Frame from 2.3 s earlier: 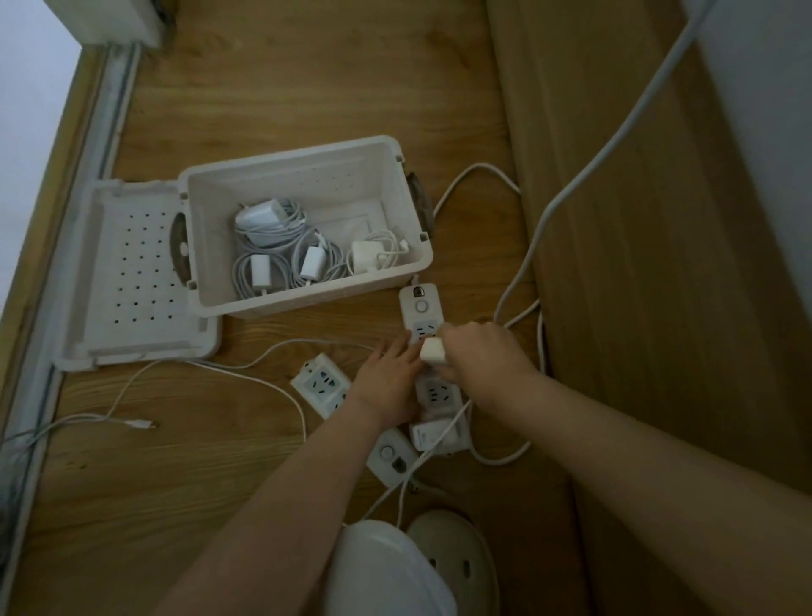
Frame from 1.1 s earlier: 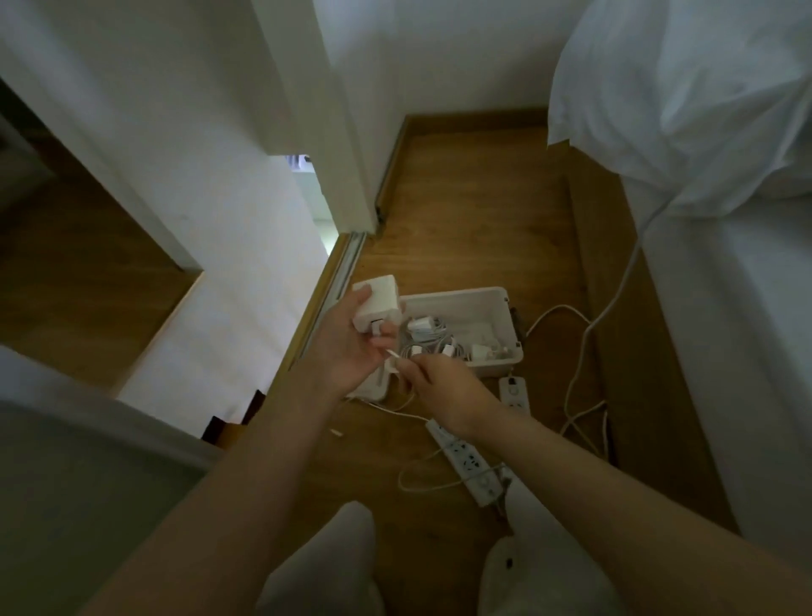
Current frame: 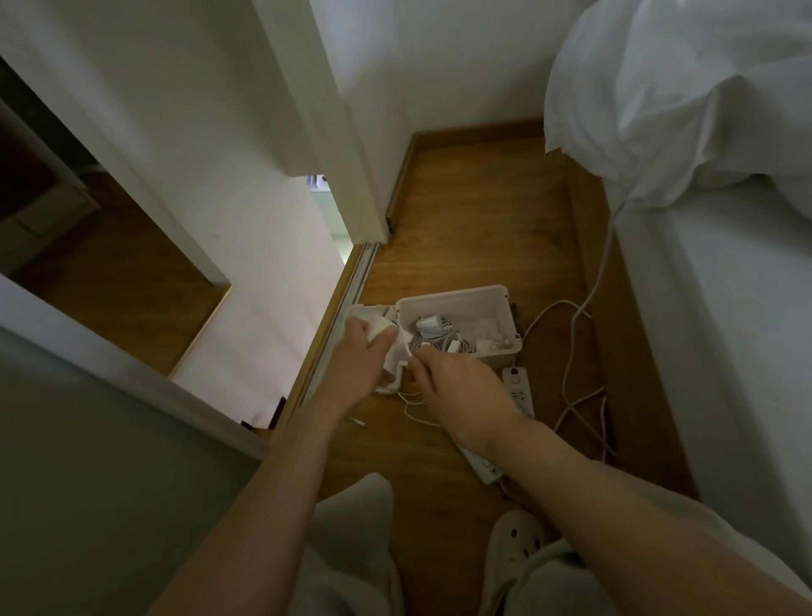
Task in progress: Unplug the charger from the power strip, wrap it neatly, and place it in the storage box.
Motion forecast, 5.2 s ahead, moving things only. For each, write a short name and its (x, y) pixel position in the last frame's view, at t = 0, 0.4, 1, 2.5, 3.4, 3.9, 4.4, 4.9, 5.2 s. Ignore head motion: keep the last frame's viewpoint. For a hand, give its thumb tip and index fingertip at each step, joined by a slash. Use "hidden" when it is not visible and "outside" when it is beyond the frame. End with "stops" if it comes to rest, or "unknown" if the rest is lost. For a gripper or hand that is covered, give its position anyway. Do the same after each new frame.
white charger with short cable: (379, 333) (370, 304) (390, 357) (404, 349) (366, 341) (378, 319) (391, 388) (380, 358) (381, 329)
left hand: (391, 321)/(379, 323) (356, 289)/(377, 293) (401, 332)/(406, 343) (406, 317)/(421, 336) (364, 320)/(352, 326) (370, 300)/(396, 300) (414, 356)/(406, 370) (388, 326)/(374, 339) (369, 294)/(384, 316)
right hand: (406, 353)/(407, 371) (402, 400)/(389, 405) (467, 337)/(477, 360) (445, 373)/(442, 392) (394, 366)/(396, 378) (401, 387)/(396, 396) (440, 339)/(441, 355) (421, 332)/(421, 351) (394, 391)/(361, 359)

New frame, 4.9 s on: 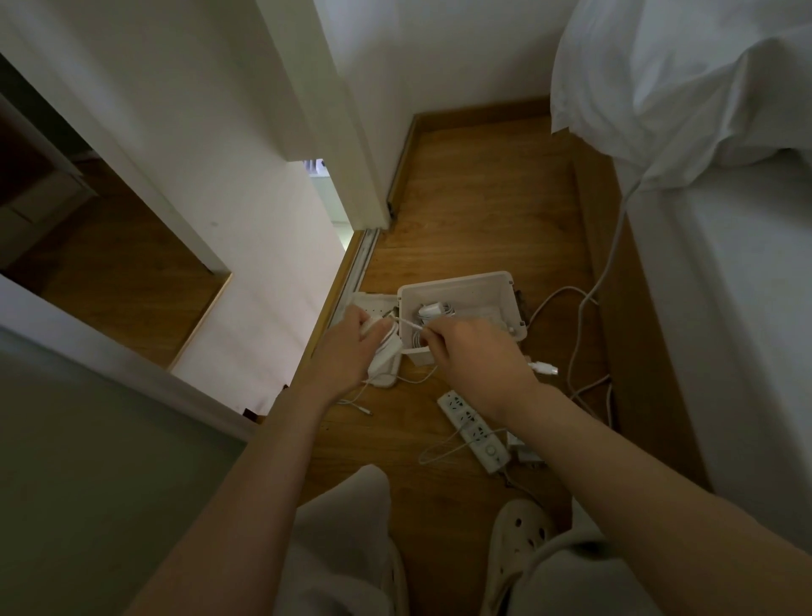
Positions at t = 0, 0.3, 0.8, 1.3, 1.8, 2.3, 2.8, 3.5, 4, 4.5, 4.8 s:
white charger with short cable: (382, 348) (383, 318) (363, 294) (400, 311) (410, 317) (407, 323) (391, 315) (434, 308) (436, 305) (431, 315) (439, 324)
left hand: (389, 314)/(375, 327) (370, 281)/(386, 304) (335, 259)/(382, 279) (394, 272)/(420, 302) (408, 281)/(433, 311) (408, 287)/(432, 311) (395, 290)/(409, 304) (445, 290)/(446, 296) (450, 286)/(459, 299) (430, 291)/(452, 301) (440, 298)/(454, 304)
right hand: (424, 321)/(424, 340) (397, 382)/(362, 350) (429, 326)/(427, 331) (434, 341)/(408, 340) (438, 332)/(447, 310) (428, 318)/(421, 311) (415, 322)/(401, 320) (470, 322)/(447, 318) (458, 325)/(441, 321) (445, 313)/(444, 293) (448, 318)/(446, 317)

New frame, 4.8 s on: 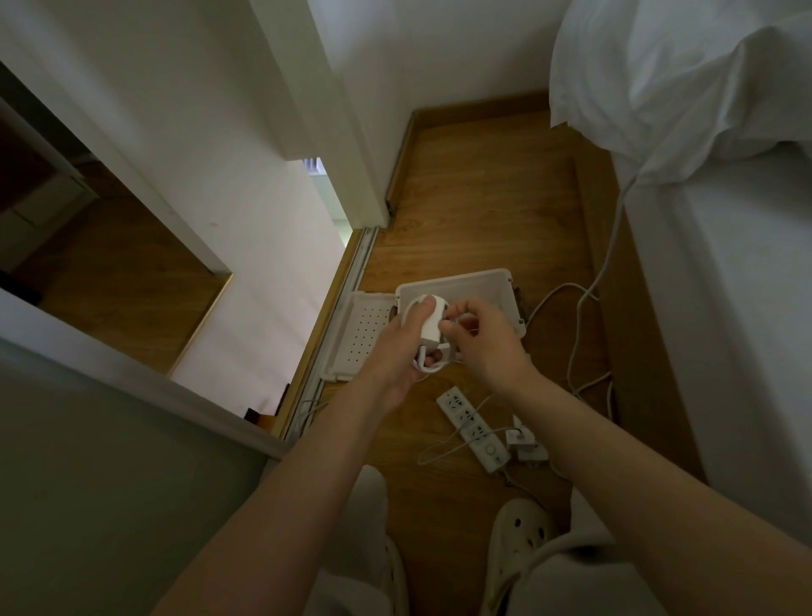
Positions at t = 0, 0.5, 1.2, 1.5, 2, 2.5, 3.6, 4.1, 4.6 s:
white charger with short cable: (431, 325) (421, 340) (438, 325) (446, 322) (479, 323) (481, 344) (471, 311) (466, 304) (466, 304)
left hand: (432, 298)/(447, 305) (430, 310)/(434, 318) (448, 301)/(464, 314) (440, 298)/(463, 311) (490, 321)/(470, 294) (470, 329)/(474, 330) (436, 356)/(446, 345) (436, 353)/(446, 344) (478, 428)/(479, 406)
right hand: (441, 318)/(438, 317) (437, 329)/(422, 312) (454, 340)/(441, 304) (462, 312)/(458, 299) (503, 313)/(484, 330) (461, 348)/(474, 346) (479, 320)/(487, 299) (479, 312)/(475, 306) (496, 426)/(520, 440)

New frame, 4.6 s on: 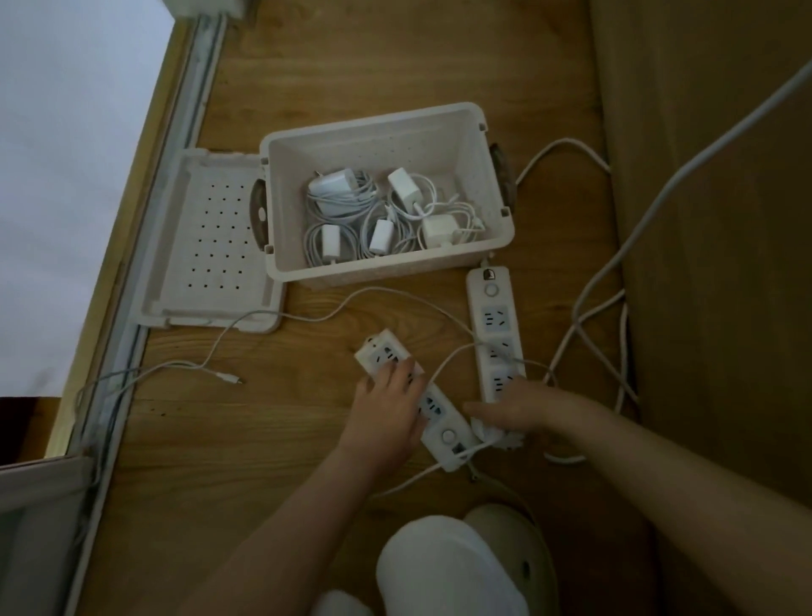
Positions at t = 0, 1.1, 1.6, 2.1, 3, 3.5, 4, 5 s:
white charger with long cable: (497, 429) (507, 371) (537, 356) (536, 290) hidden hidden hidden hidden
left hand: (429, 407)/(428, 364) (505, 345)/(531, 311) (506, 347)/(532, 313) (514, 258)/(526, 316) unknown
right hand: (461, 407)/(496, 419) (496, 373)/(513, 367) (526, 355)/(551, 348) (504, 276)/(545, 286) unknown

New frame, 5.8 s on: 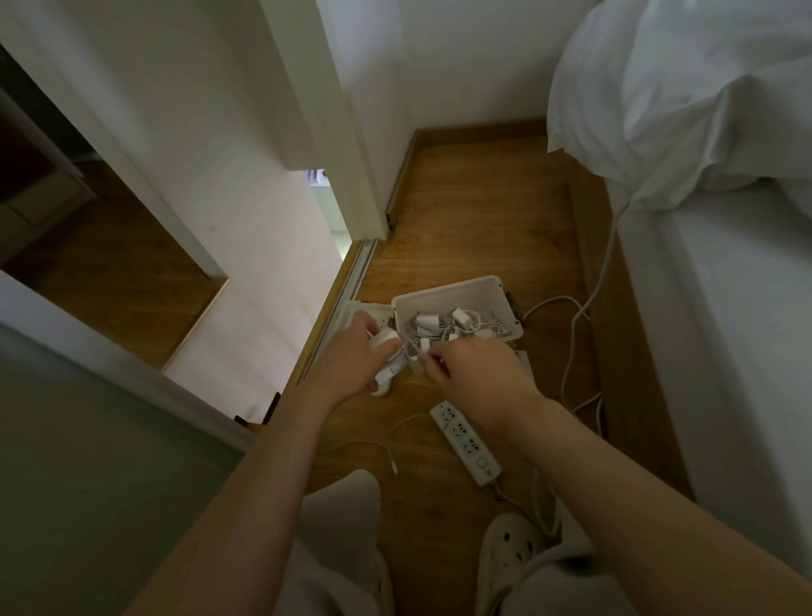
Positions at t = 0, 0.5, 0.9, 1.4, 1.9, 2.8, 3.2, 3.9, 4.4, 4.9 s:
white charger with long cable: (390, 353) (391, 298) (395, 311) (389, 365) (375, 346) (379, 288) (352, 293) (395, 317) (409, 385) (376, 333)
left hand: (398, 335)/(384, 329) (376, 292)/(401, 290) (393, 290)/(417, 298) (406, 330)/(407, 348) (388, 345)/(382, 325) (367, 278)/(389, 274) (353, 279)/(375, 283) (389, 276)/(419, 309) (435, 367)/(436, 370) (383, 327)/(369, 313)
right hand: (418, 345)/(432, 369) (407, 375)/(389, 368) (421, 373)/(428, 388) (444, 351)/(430, 344) (448, 351)/(447, 352) (411, 348)/(396, 352) (448, 345)/(434, 359) (408, 370)/(423, 398) (444, 360)/(441, 365) (421, 357)/(421, 361)

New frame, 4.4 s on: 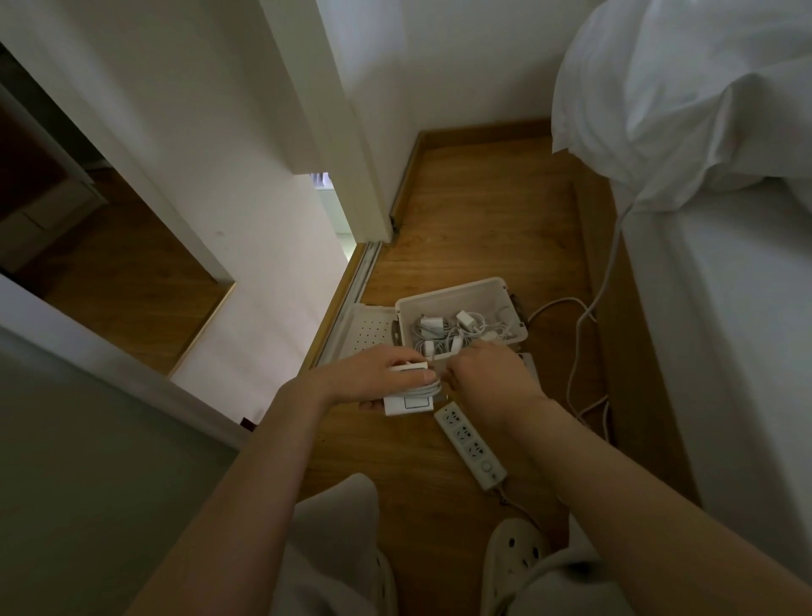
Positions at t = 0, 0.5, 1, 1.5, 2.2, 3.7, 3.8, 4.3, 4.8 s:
white charger with long cable: (410, 390) (378, 338) (397, 307) (405, 366) (364, 320) (401, 367) (400, 361) (406, 347) (389, 325)
left hand: (436, 371)/(437, 375) (384, 331)/(371, 317) (386, 293)/(411, 290) (424, 328)/(435, 354) (375, 312)/(354, 299) (415, 337)/(419, 328) (413, 329)/(418, 322) (412, 312)/(419, 304) (370, 297)/(377, 305)
right hand: (445, 365)/(442, 369) (422, 362)/(422, 365) (427, 401)/(397, 396) (449, 366)/(446, 379) (427, 373)/(404, 358) (449, 327)/(451, 335) (456, 323)/(460, 332) (462, 315)/(465, 328) (406, 360)/(396, 365)

